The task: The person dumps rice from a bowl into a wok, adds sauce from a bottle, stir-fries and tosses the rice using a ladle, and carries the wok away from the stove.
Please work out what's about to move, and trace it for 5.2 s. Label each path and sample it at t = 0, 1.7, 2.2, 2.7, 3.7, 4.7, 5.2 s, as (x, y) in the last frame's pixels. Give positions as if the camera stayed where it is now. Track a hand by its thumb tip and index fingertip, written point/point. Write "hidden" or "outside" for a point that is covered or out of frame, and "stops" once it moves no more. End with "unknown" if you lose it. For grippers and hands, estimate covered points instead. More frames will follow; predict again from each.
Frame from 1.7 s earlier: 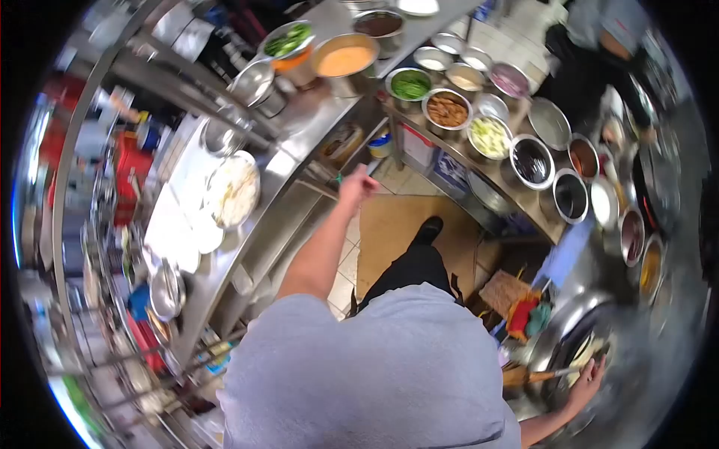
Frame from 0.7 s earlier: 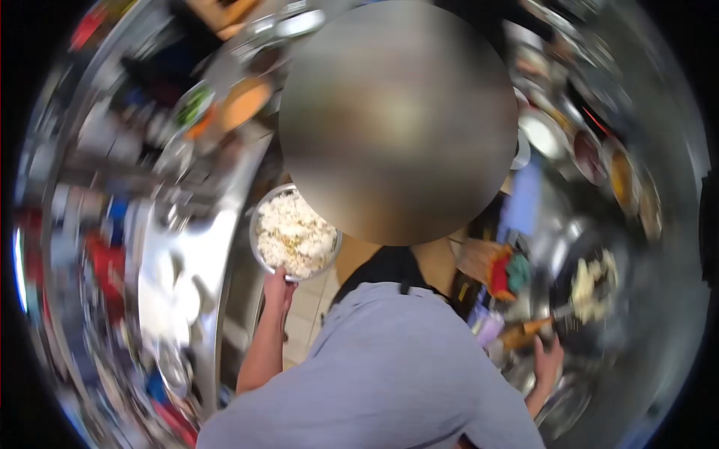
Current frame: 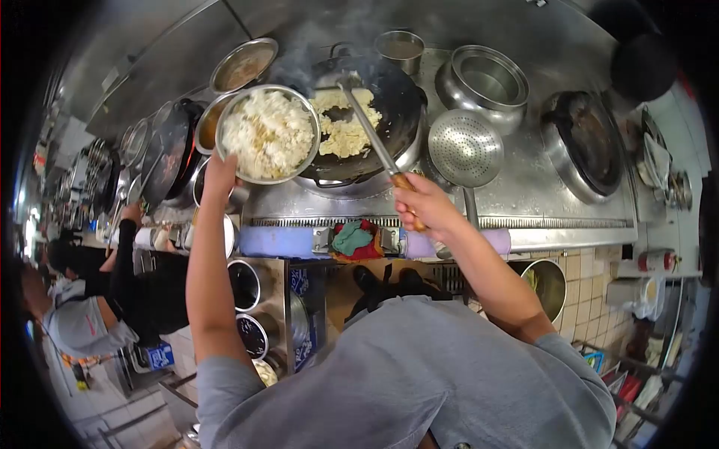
perforated steel bowl: (267, 134) (315, 386) outside outside stops
long metal ladle with wooden handle: (376, 144) (406, 134) (393, 137) stops
left hand: (234, 156)/(231, 143) (336, 416)/(325, 408) outside outside unknown
right hand: (393, 193)/(392, 188) (449, 167)/(446, 162) (311, 353)/(297, 345) outside unknown

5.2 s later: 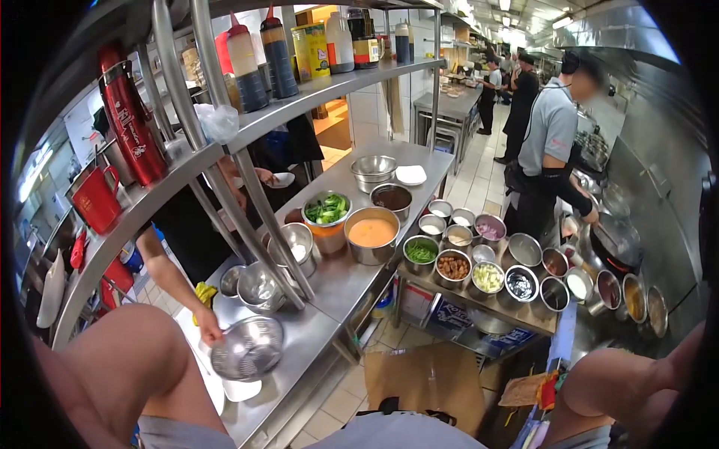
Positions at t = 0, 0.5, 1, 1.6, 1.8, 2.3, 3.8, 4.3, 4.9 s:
sauce squeeze bottle with red cap: (246, 67) (246, 67) (246, 67) (240, 64) (253, 61) (566, 197) (669, 325) (617, 249) (236, 68)
long metal ladle with wooden handle: (607, 418) (607, 418) (607, 418) (607, 418) (607, 418) (607, 416) (626, 443) hidden hidden

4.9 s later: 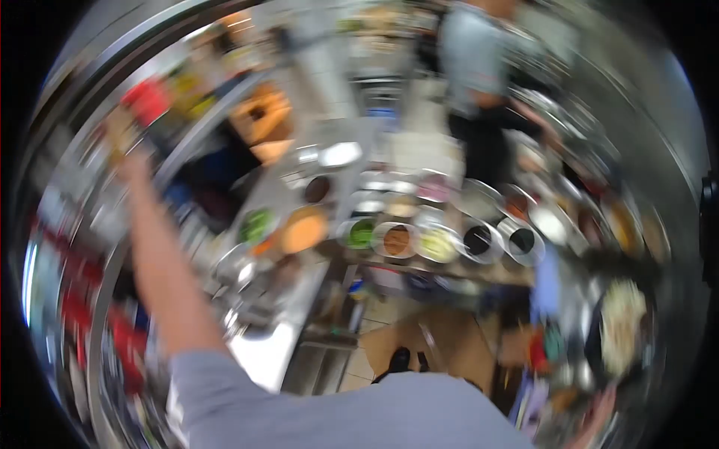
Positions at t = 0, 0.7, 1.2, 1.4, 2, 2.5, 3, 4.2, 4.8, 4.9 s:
long metal ladle with wooden handle: hidden (633, 329) (632, 339) (631, 337) (618, 351) (643, 330) (625, 336) (644, 315) (625, 361) (642, 349)
black wok: (619, 327) (625, 328) (626, 326) (628, 326) (627, 321) (629, 321) stops
red and yellow pot-holder cloth: (535, 349) (535, 349) (535, 349) (535, 349) (535, 349) (535, 349) (537, 361) (544, 326) (587, 344) (584, 343)
left hand: (135, 145)/(122, 151) (608, 339)/(610, 333) (605, 339)/(601, 337) (603, 341)/(600, 339) (605, 349)/(601, 343) (603, 341)/(599, 336) (551, 354)/(571, 345) (569, 303)/(571, 316) (592, 342)/(607, 334) (585, 342)/(606, 332)
right hand: (604, 387)/(608, 378) (608, 365)/(617, 358) (603, 377)/(610, 375) (596, 364)/(602, 369) (588, 399)/(604, 386) (609, 390)/(631, 373) (604, 364)/(605, 362) (619, 338)/(627, 336) (591, 398)/(607, 391) (603, 382)/(617, 379)

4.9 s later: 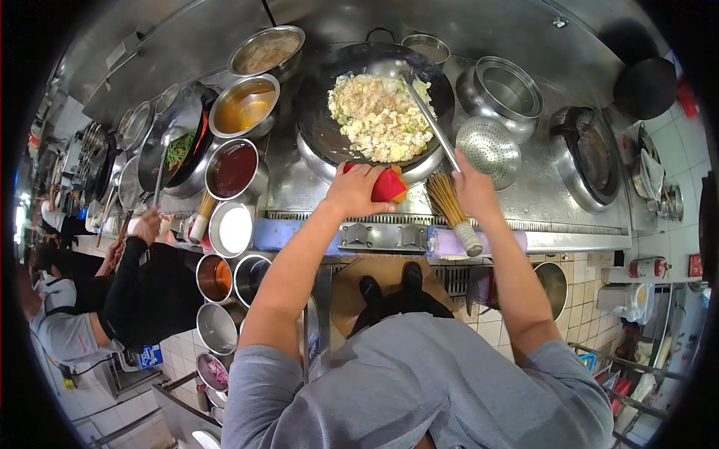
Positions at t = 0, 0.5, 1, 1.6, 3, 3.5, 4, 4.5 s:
long metal ladle with wooden handle: (427, 117) (439, 179) (408, 154) (408, 147) (411, 46) (408, 52) (387, 73) (388, 95)
black wok: (374, 107) (371, 114) (369, 146) (371, 123) (373, 107) stops
red and yellow pot-holder cloth: (385, 184) (395, 180) (404, 233) (402, 212) (394, 177) stops
left hand: (391, 209)/(381, 167) (398, 182)/(382, 183) (406, 239)/(392, 239) (408, 215)/(392, 215) (402, 178)/(385, 179) (400, 176)/(381, 179) (402, 177)/(381, 181) (395, 181)/(377, 182)
right hand: (451, 176)/(451, 149) (501, 259)/(493, 215) (450, 209)/(440, 178) (455, 200)/(441, 172) outside outside (387, 23)/(400, 38) (387, 66)/(403, 82)

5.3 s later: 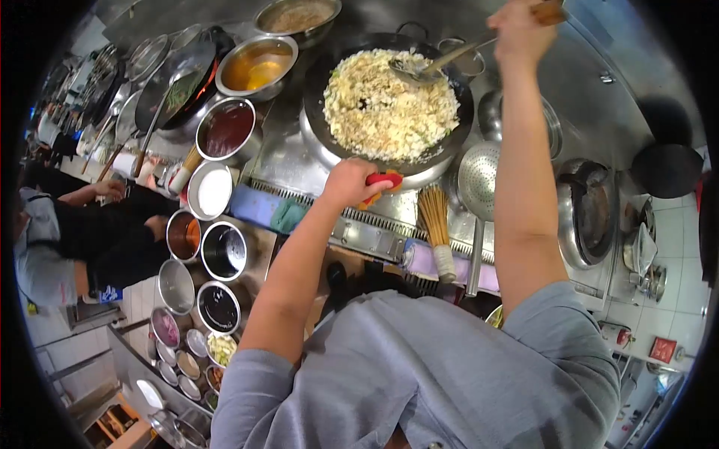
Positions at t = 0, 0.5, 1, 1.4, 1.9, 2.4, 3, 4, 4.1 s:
long metal ladle with wooden handle: (463, 51) (450, 79) (419, 117) (400, 115) (409, 138) (419, 155) (404, 146) (395, 139) (416, 161)
black wok: (388, 101) (389, 105) (377, 113) (376, 129) (369, 144) (365, 152) (370, 124) (369, 124) (364, 164)
red and yellow pot-holder cloth: (381, 184) (383, 184) (391, 189) (387, 227) (380, 248) (373, 276) (394, 215) (387, 224) (375, 267)
left hand: (389, 187)/(368, 183) (386, 184)/(371, 179) (398, 192)/(378, 193) (390, 232)/(374, 231) (382, 256)/(366, 252) (391, 255)/(369, 249) (406, 208)/(385, 205) (392, 232)/(374, 229) (386, 270)/(368, 260)
right hand: outside/(486, 3) outside (501, 28)/(506, 52) (464, 32)/(470, 56) (479, 49)/(487, 77) (485, 38)/(493, 70) (489, 51)/(495, 79) (483, 69)/(480, 95) (507, 65)/(507, 91)

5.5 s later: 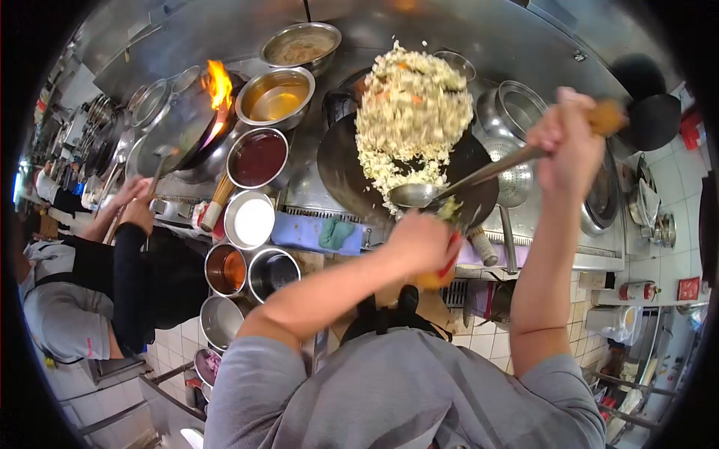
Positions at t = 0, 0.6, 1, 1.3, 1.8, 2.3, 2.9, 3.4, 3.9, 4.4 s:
long metal ladle with wooden handle: (489, 172) (506, 65) (478, 112) (427, 104) (443, 82) (445, 74) (467, 101) (451, 93) (476, 93) (447, 62)
black wok: (407, 168) (405, 115) stops
red and yellow pot-holder cloth: (445, 259) (433, 182) (428, 185) (423, 187) stops
left hand: (461, 242)/(437, 243) (438, 188)/(426, 180) (430, 188)/(413, 185) (428, 190)/(410, 186) (429, 188)/(410, 189) (428, 190)/(411, 187) (429, 189)/(410, 188) (428, 189)/(413, 184) (427, 190)/(412, 187) (424, 188)/(411, 179)
right hand: (564, 94)/(565, 113) outside/(581, 21) (484, 47)/(489, 62) (437, 65)/(449, 82) (465, 8)/(479, 28) (450, 3)/(463, 17) (476, 43)/(491, 63) (478, 34)/(487, 46) (506, 43)/(509, 53) outside/(459, 3)

